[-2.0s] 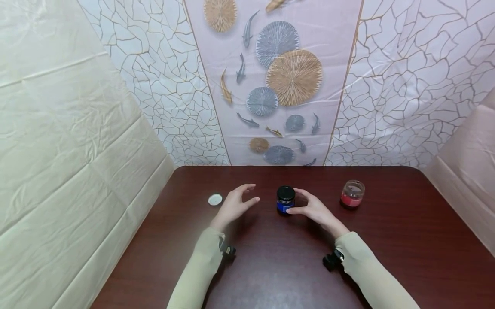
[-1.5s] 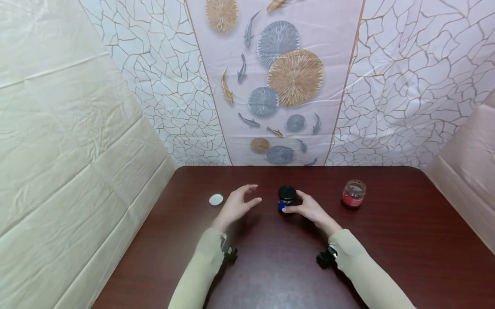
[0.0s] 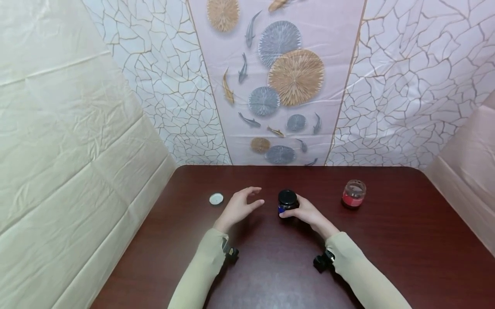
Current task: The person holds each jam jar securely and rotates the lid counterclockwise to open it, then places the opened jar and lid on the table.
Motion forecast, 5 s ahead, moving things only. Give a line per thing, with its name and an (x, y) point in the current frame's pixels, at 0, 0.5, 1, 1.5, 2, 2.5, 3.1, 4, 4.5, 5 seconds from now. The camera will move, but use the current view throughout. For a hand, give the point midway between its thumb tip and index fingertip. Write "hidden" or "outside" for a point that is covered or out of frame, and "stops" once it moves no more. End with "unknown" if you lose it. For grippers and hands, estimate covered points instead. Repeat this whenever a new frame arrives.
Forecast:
blue-labeled jam jar with black lid: (288, 204) (289, 208) (291, 204) (293, 194) (294, 184) (300, 175) (305, 175) (312, 178) (310, 179) (308, 182)
right hand: (287, 203) (288, 207) (289, 204) (291, 195) (290, 185) (295, 177) (300, 176) (308, 175) (306, 178) (305, 179)

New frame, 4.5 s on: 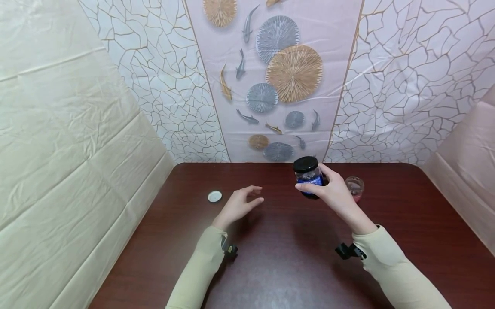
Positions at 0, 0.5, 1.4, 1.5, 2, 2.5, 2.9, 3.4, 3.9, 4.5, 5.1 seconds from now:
blue-labeled jam jar with black lid: (309, 177) (307, 179) (301, 183) (300, 184) (298, 186) (294, 190) (290, 192) (287, 196) (284, 202) (280, 214) (280, 216)
left hand: (268, 193) (272, 191) (277, 182) (277, 180) (279, 177) (281, 179) (283, 181) (284, 186) (287, 192) (294, 207) (293, 208)
right hand: (305, 175) (303, 177) (298, 180) (297, 181) (295, 184) (290, 188) (286, 190) (283, 194) (281, 203) (277, 216) (277, 215)

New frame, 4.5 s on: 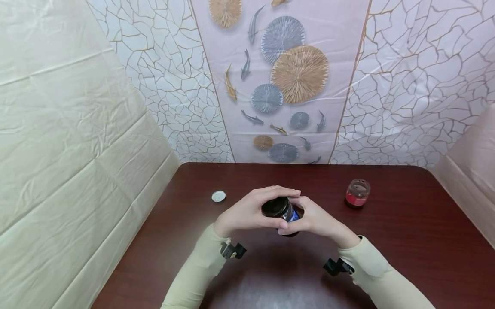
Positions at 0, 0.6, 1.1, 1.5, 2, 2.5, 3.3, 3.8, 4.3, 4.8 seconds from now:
blue-labeled jam jar with black lid: (283, 215) (283, 217) (283, 213) (283, 211) (284, 210) (282, 207) (281, 200) (281, 196) (282, 193) (288, 204)
left hand: (298, 209) (296, 210) (297, 205) (298, 204) (299, 203) (296, 199) (293, 189) (292, 183) (293, 178) (292, 189)
right hand: (280, 218) (280, 217) (281, 215) (281, 215) (281, 214) (279, 208) (277, 200) (276, 197) (278, 194) (284, 206)

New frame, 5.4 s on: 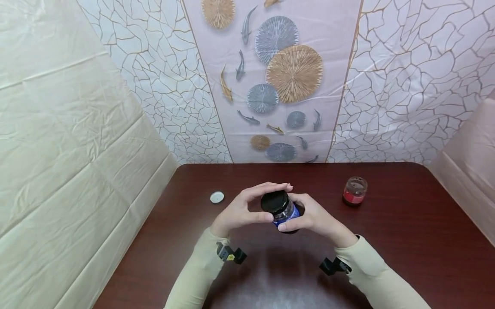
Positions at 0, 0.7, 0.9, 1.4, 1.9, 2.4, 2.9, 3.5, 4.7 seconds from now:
blue-labeled jam jar with black lid: (282, 211) (283, 208) (284, 206) (286, 200) (288, 201) (286, 207) (286, 207) (288, 208) (287, 213)
left hand: (286, 200) (287, 198) (287, 195) (289, 189) (288, 192) (283, 200) (280, 201) (279, 201) (290, 207)
right hand: (280, 214) (281, 209) (281, 207) (283, 203) (285, 205) (283, 208) (283, 209) (285, 210) (284, 218)

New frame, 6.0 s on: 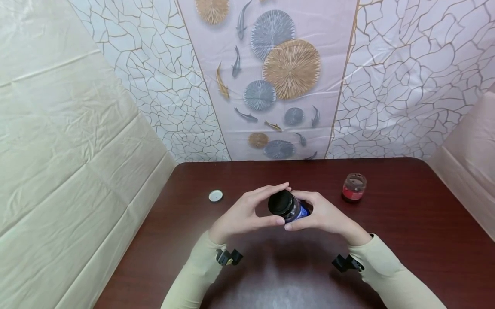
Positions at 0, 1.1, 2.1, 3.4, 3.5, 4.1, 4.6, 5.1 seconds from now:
left hand: (290, 203) (287, 203) (282, 203) (289, 204) (290, 204) (298, 200) stops

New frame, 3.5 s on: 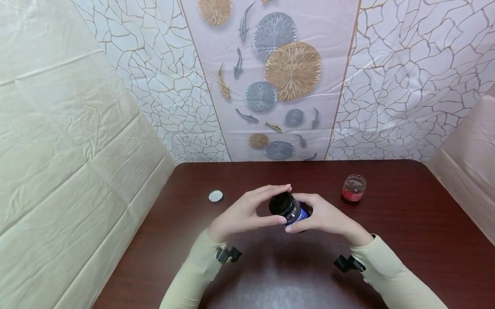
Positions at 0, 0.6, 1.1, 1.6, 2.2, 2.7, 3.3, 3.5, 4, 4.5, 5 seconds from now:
blue-labeled jam jar with black lid: (290, 211) (290, 209) (291, 211) (291, 211) (291, 210) (291, 211) (293, 211) (293, 209) (296, 202) stops
left hand: (291, 204) (299, 200) (303, 201) (301, 203) (296, 204) (296, 204) (294, 206) (294, 204) (297, 196) stops
right hand: (287, 214) (287, 213) (288, 212) (289, 213) (290, 214) (289, 214) (291, 214) (291, 213) (294, 205) stops

